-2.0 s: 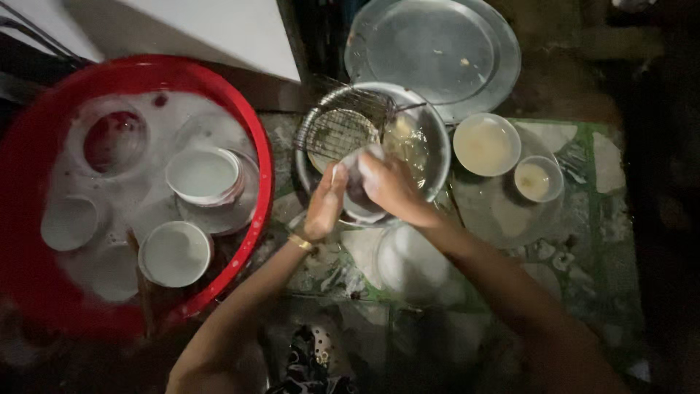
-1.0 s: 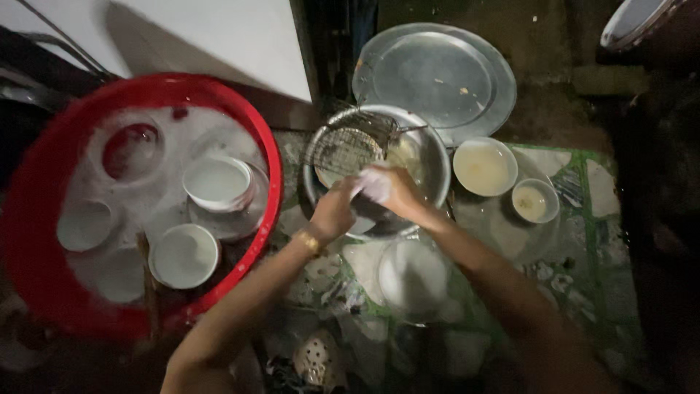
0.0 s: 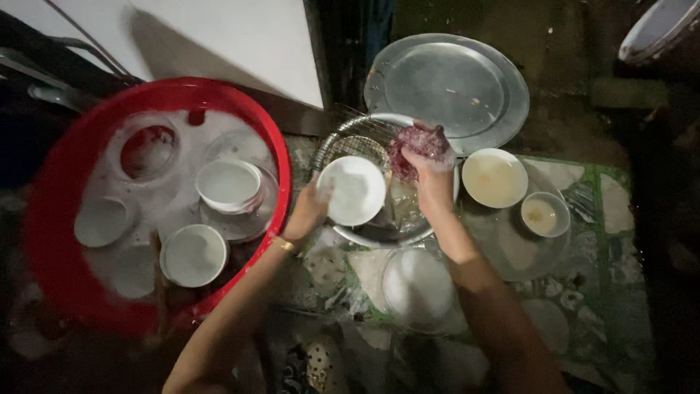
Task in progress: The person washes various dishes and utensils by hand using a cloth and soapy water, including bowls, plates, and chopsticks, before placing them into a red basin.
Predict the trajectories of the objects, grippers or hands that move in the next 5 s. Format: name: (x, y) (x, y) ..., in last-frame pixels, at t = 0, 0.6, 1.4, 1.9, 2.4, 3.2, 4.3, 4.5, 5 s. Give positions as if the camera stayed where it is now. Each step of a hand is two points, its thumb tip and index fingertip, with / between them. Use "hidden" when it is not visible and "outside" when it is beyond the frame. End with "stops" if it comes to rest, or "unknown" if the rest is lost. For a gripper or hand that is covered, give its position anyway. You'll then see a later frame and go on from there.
small white bowl with pink flower: (352, 190) (351, 194) (339, 181) (341, 182) (294, 162) (190, 121) (172, 135) stops
dark red dishcloth: (418, 150) (365, 155) (376, 163) (340, 189) (335, 190) (379, 233) (437, 272) (438, 281) (440, 293)
wire grill rack: (357, 138) (357, 138) (357, 138) (357, 138) (357, 138) (357, 138) (390, 141) (441, 97) (446, 116)
left hand: (336, 193)/(335, 183) (353, 235)/(359, 227) (342, 215)/(354, 205) (340, 230)/(348, 226) (293, 182)/(297, 176) (189, 127)/(195, 136) (364, 130)/(360, 141) (401, 107)/(403, 120) (447, 134)/(443, 143)
right hand: (396, 153)/(395, 153) (360, 165)/(353, 156) (363, 177)/(358, 164) (324, 190)/(329, 191) (345, 168)/(321, 168) (387, 208)/(368, 211) (450, 255)/(432, 252) (453, 263)/(430, 263) (456, 281)/(437, 277)

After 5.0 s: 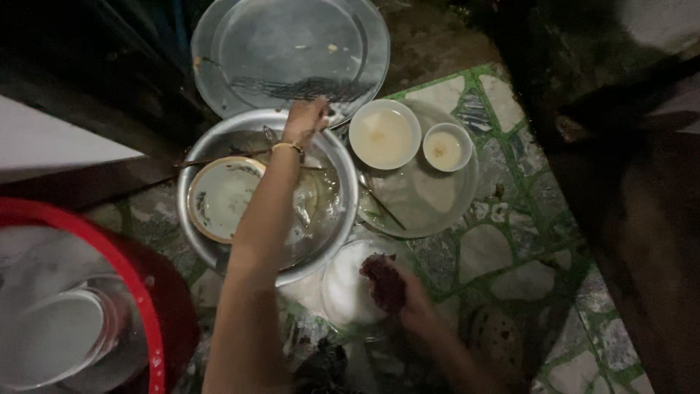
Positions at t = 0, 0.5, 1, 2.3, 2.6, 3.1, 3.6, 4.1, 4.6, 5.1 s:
dark red dishcloth: (383, 282) (362, 277) (358, 276) (241, 220) (223, 206) (259, 260) (241, 227) (245, 246) (237, 215) (221, 282)
wire grill rack: (304, 89) (283, 64) stops
orange-rimmed patterned bowl: (226, 198) (235, 197) (252, 201) (214, 281) (219, 264) (195, 284) (179, 302) (185, 317) (223, 272) (185, 310)
left hand: (321, 100)/(323, 111) (203, 183)/(198, 172) (228, 201)/(227, 192) (190, 250)/(210, 215) (191, 244)/(206, 212) (173, 251)/(199, 217) (167, 263)/(189, 224) (166, 263)/(190, 223) (197, 248)/(205, 220) (169, 265)/(197, 226)
right hand: (393, 262)/(375, 265) (365, 256)/(349, 262) (359, 250)/(342, 256) (254, 237)/(221, 209) (233, 233)/(195, 205) (259, 256)/(234, 256) (260, 257)/(230, 259) (266, 231)/(242, 214) (241, 231)/(212, 219) (243, 263)/(220, 242)

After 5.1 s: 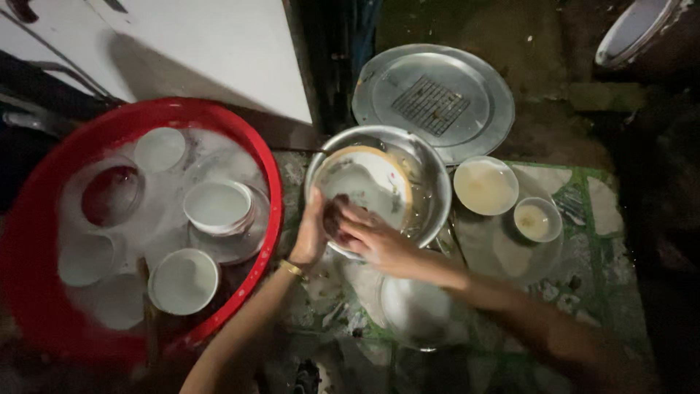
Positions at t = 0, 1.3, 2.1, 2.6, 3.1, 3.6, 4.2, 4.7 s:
dark red dishcloth: (339, 221) (367, 209) (426, 159) (388, 177) (382, 193) (397, 181) (396, 180) (352, 172)
orange-rimmed patterned bowl: (361, 198) (351, 197) (355, 190) (356, 197) (343, 188) (356, 203) (354, 206) (358, 215)
left hand: (314, 192)/(333, 179) (314, 191)/(334, 190) (309, 175)/(331, 178) (304, 178)/(327, 194) (296, 177)/(321, 177) (309, 178)/(331, 185) (304, 188)/(322, 183) (324, 191)/(336, 195)
right hand: (360, 215)/(353, 192) (371, 235)/(352, 225) (411, 167)/(411, 158) (378, 178)/(378, 160) (377, 191)/(375, 168) (395, 158)/(389, 147) (397, 159)/(388, 152) (346, 166)/(340, 159)

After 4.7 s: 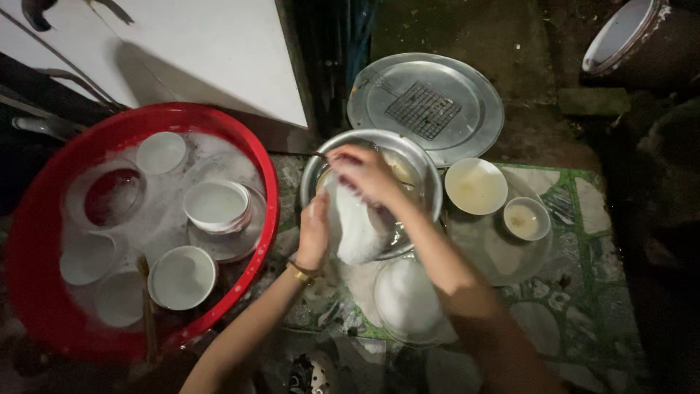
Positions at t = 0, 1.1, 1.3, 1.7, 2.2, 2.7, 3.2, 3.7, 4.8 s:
dark red dishcloth: (348, 175) (370, 207) (333, 237) (314, 256) (309, 260) (337, 257) (395, 245) (417, 297) (417, 292)
orange-rimmed patterned bowl: (354, 219) (319, 200) (272, 192) (81, 188) (125, 158) (151, 152) (167, 154) stops
orange-rimmed patterned bowl: hidden hidden (349, 198) (349, 198) (349, 198) (349, 198) (349, 198) (356, 200) (397, 188)
left hand: (321, 194)/(333, 199) (270, 182)/(296, 170) (228, 177)/(251, 163) (116, 183)/(101, 176) (169, 176)/(168, 172) (185, 165)/(184, 160) (329, 184)/(327, 183) (323, 188)/(324, 189) (361, 199)/(366, 199)
right hand: (342, 170)/(336, 163) (383, 178)/(366, 178) (342, 202)/(327, 214) (327, 226)/(315, 236) (326, 239)/(317, 254) (352, 238)/(341, 246) (407, 230)/(394, 236) (411, 288)/(412, 291) (432, 215)/(431, 201)

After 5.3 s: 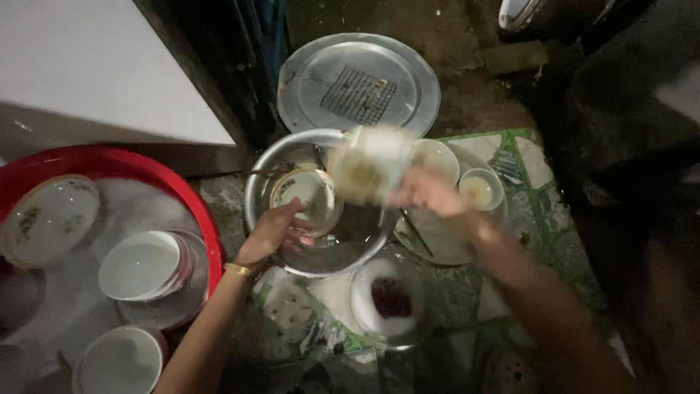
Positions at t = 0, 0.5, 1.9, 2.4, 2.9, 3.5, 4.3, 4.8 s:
dark red dishcloth: (390, 297) (390, 297) (309, 236) (313, 174) (342, 181) (310, 247) (321, 263) (350, 239)
orange-rimmed patterned bowl: (371, 165) (408, 170) (328, 200) (344, 182) (338, 204) (337, 210) (326, 221) (336, 234)
left hand: (294, 201)/(307, 208) (347, 213)/(355, 212) (276, 200)/(307, 191) (293, 211)/(296, 189) (303, 236)/(306, 214) (294, 245)/(301, 216) (277, 245)/(298, 217) (283, 252)/(299, 228)
right hand: (415, 175)/(397, 166) (425, 190)/(415, 178) (316, 241)/(298, 206) (338, 184)/(304, 157) (353, 199)/(321, 177) (337, 243)/(304, 231) (339, 253)/(335, 244) (338, 239)/(337, 232)

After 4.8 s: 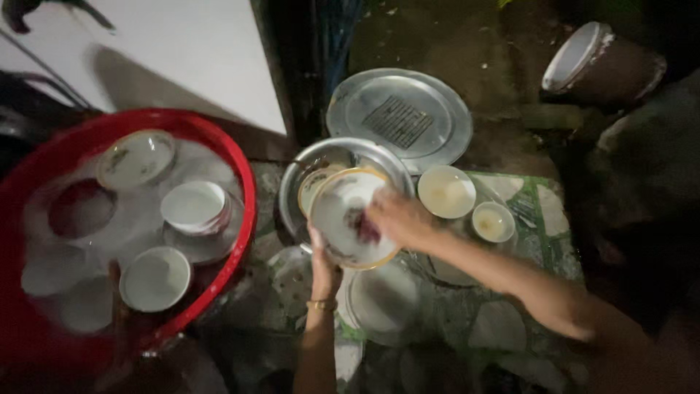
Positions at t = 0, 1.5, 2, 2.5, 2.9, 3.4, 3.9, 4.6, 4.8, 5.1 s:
dark red dishcloth: (367, 223) (356, 212) (382, 209) (411, 157) (349, 205) (343, 203) (321, 206) (332, 178) (355, 202) (344, 189)
orange-rimmed patterned bowl: (357, 217) (341, 208) (344, 215) (349, 197) (342, 210) (338, 202) (341, 202) (344, 211) (335, 211) (334, 208)
left hand: (307, 226)/(323, 213) (305, 219)/(318, 219) (298, 211)/(333, 199) (295, 205)/(313, 189) (295, 219)/(308, 205) (298, 220)/(316, 208) (311, 222)/(318, 205) (295, 212)/(311, 206) (289, 218)/(304, 205) (291, 217)/(303, 206)
right hand: (356, 226)/(356, 221) (362, 243)/(354, 244) (371, 238)/(369, 219) (403, 151)/(397, 146) (340, 211)/(332, 193) (342, 201)/(335, 190) (323, 206)/(310, 195) (332, 173)/(317, 170) (356, 193)/(342, 172) (342, 186)/(331, 166)

